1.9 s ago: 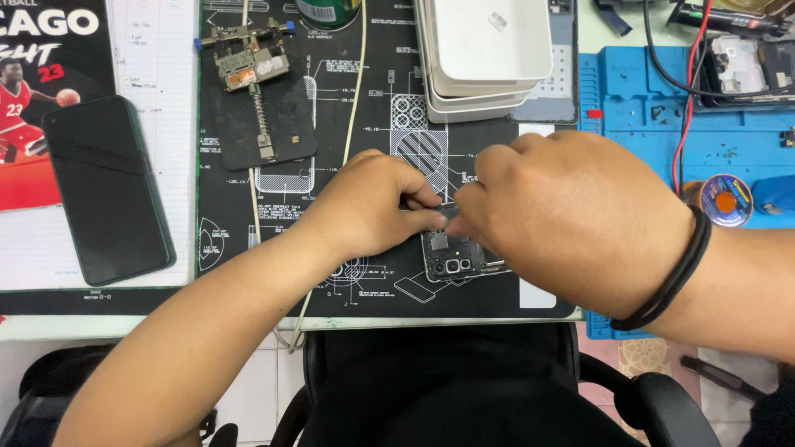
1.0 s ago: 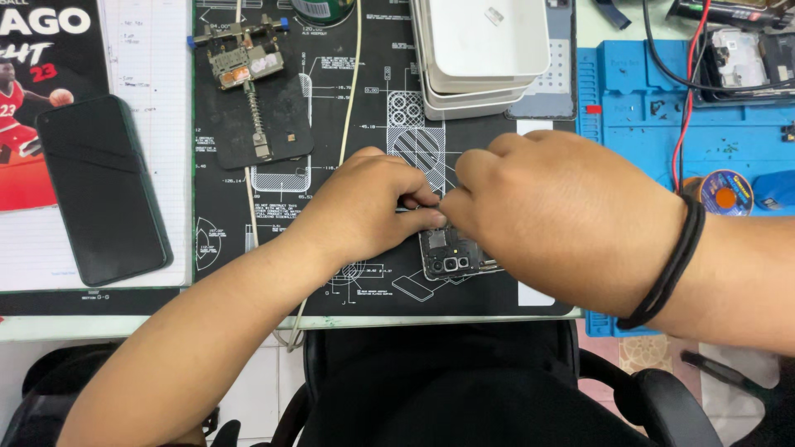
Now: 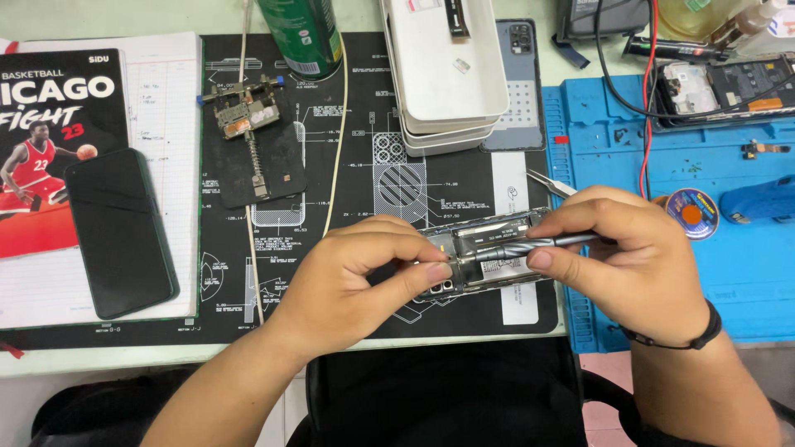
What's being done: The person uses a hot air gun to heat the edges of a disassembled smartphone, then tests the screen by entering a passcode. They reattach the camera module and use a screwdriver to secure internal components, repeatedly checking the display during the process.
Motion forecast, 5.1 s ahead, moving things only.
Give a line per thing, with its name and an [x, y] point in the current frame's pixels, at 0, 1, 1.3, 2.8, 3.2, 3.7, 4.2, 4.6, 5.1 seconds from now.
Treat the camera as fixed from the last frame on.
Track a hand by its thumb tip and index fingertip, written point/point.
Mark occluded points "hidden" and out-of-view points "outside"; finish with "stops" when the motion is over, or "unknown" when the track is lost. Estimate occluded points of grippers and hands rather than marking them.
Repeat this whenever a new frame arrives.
gray precision screwdriver: [524, 247] [522, 255] [509, 260] [517, 274] [552, 238] [490, 212] [473, 210] hidden hidden
left hand: [440, 277]/[439, 264] [422, 276]/[422, 265] [423, 270]/[426, 261] [436, 286]/[437, 261] [417, 254]/[406, 213] [432, 241]/[404, 191] [431, 239]/[409, 194] [432, 239]/[411, 201] [432, 239]/[412, 207]
right hand: [533, 264]/[537, 235] [531, 270]/[535, 244] [523, 269]/[524, 246] [536, 274]/[532, 267] [558, 246]/[573, 219] [484, 224]/[498, 201] [475, 220]/[478, 200] [452, 222]/[474, 204] [454, 227]/[463, 200]

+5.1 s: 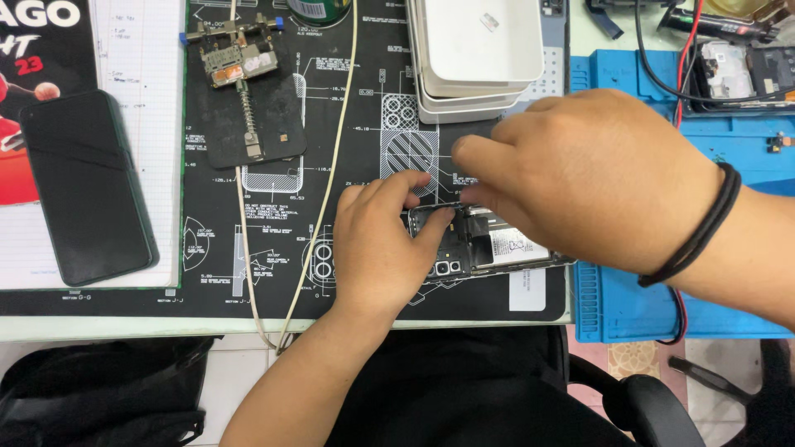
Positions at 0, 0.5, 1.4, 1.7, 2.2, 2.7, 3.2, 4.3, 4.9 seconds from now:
gray precision screwdriver: hidden hidden [503, 179] [566, 224] [574, 249] [555, 267] [548, 234] hidden [497, 231]
left hand: [446, 216]/[426, 180] [448, 215]/[428, 185] [444, 216]/[424, 193] [475, 272]/[466, 241] [480, 273]/[477, 262] [483, 292]/[486, 272] [429, 230]/[415, 171] [432, 231]/[423, 185] [433, 230]/[421, 185]
right hand: [479, 206]/[494, 176] [483, 204]/[499, 174] [502, 199]/[524, 171] [577, 229]/[584, 211] [594, 255]/[603, 248] [573, 274]/[572, 258] [557, 248]/[573, 227] [516, 243]/[508, 224] [519, 244]/[537, 218]

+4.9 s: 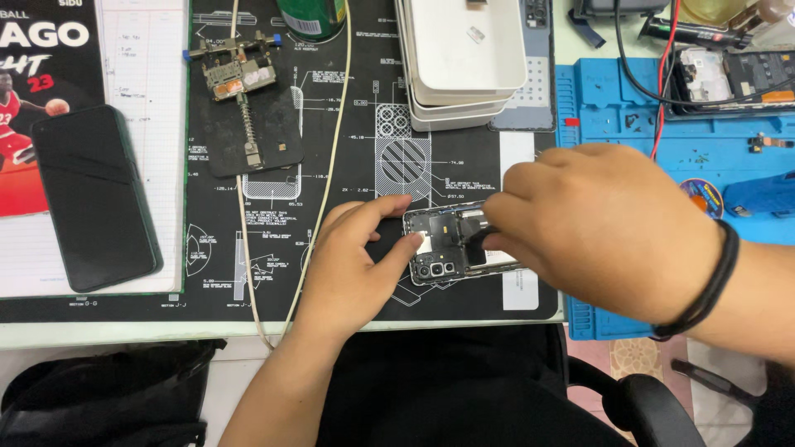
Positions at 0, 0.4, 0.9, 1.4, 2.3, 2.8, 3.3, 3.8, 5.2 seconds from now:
smartphone with its back cover removed: [478, 243] [494, 236] [494, 236] [494, 236] [496, 237] [498, 237] [487, 238] [477, 241] [460, 252]
gray precision screwdriver: [479, 236] [547, 244] [548, 246] [548, 259] [659, 232] [654, 235] [646, 220] [511, 206] hidden
left hand: [420, 236]/[408, 194] [467, 272]/[461, 256] [456, 273]/[448, 255] [462, 288]/[458, 278] [443, 291]/[412, 191] [448, 296]/[421, 192] [433, 291]/[416, 195] [428, 297]/[380, 178] [420, 297]/[346, 175]
right hand: [500, 249]/[516, 223] [555, 258]/[566, 238] [568, 254]/[576, 243] [567, 268]/[577, 251] [674, 246]/[688, 207] [666, 250]/[674, 214] [655, 231]/[667, 207] [528, 223]/[534, 195] [390, 207]/[400, 185]

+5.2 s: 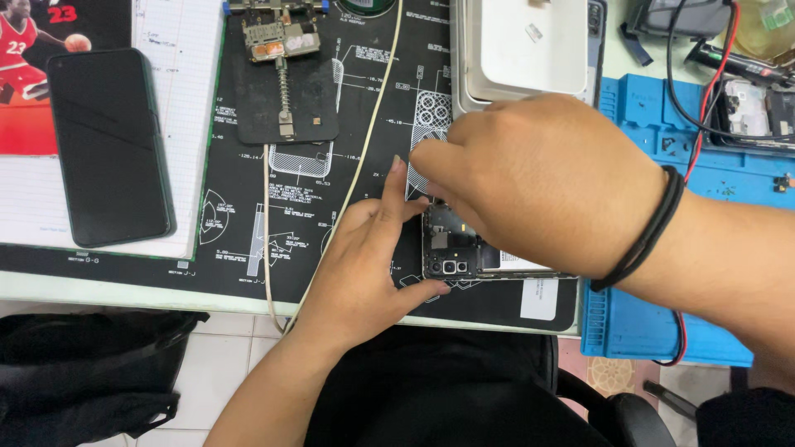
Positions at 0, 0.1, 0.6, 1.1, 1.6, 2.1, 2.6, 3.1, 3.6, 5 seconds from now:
smartphone with its back cover removed: [494, 252] [495, 251] [499, 254] [492, 260] [489, 262] [509, 245] [523, 245] [523, 245] [523, 245] [470, 246]
gray precision screwdriver: hidden hidden hidden hidden hidden [478, 175] [566, 246] [581, 268] [563, 272] hidden
left hand: [444, 293]/[389, 158] [446, 293]/[388, 158] [447, 292]/[395, 160] [449, 294]/[397, 159] [450, 294]/[402, 160] [453, 284]/[406, 157] [477, 277]/[470, 256] [477, 286]/[473, 269] [479, 289]/[474, 278] [437, 244]/[426, 173]
right hand: [437, 197]/[452, 175] [444, 192]/[465, 170] [462, 195]/[467, 162] [471, 188]/[475, 165] [469, 196]/[462, 162] [479, 198]/[491, 168] [580, 269]/[589, 229] [599, 288]/[623, 252] [587, 280]/[597, 259] [491, 266]/[499, 249]

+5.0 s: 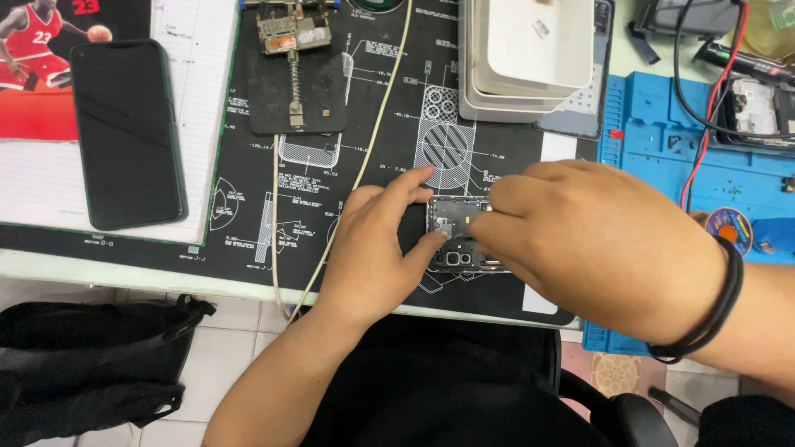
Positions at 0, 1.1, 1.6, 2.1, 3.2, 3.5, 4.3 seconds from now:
smartphone with its back cover removed: [472, 241] [476, 239] [518, 235] [518, 235] [510, 233] [490, 234] [459, 212]
gray precision screwdriver: hidden [477, 230] [556, 244] [574, 256] [514, 260] [478, 262] hidden
left hand: [440, 238]/[431, 168] [442, 237]/[430, 177] [481, 272]/[476, 250] [477, 280]/[468, 264] [431, 231]/[406, 156] [435, 244]/[417, 163] [432, 241]/[417, 167]
right hand: [493, 258]/[501, 242] [498, 243]/[509, 217] [569, 242]/[578, 237] [591, 253]/[595, 248] [526, 280]/[539, 255] [495, 278]/[507, 262] [466, 274]/[463, 244]

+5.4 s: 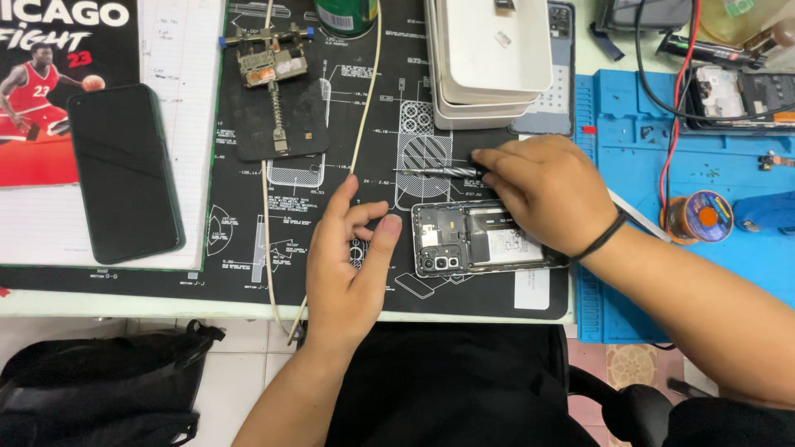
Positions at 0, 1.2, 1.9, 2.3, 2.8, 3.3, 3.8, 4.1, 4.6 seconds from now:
smartphone with its back cover removed: [489, 236] [586, 234] [578, 240] [571, 240] [566, 240] [565, 246] [561, 244] [564, 246] [564, 250]
gray precision screwdriver: [457, 171] [471, 183] [471, 183] [471, 183] [471, 183] hidden hidden hidden hidden
left hand: [395, 225]/[354, 178] [597, 298]/[518, 149] [547, 246]/[515, 161] [560, 254]/[516, 160] [567, 271]/[524, 146] [538, 223]/[523, 165] [557, 249]/[529, 152] [541, 222]/[522, 165] [533, 206]/[512, 174]
right hand: [483, 182]/[478, 164] [685, 235]/[537, 186] [676, 248]/[566, 175] [663, 240]/[548, 179] [662, 238]/[552, 177] [661, 250]/[550, 206] [650, 237]/[535, 203] [655, 242]/[533, 208] [660, 251]/[522, 210]

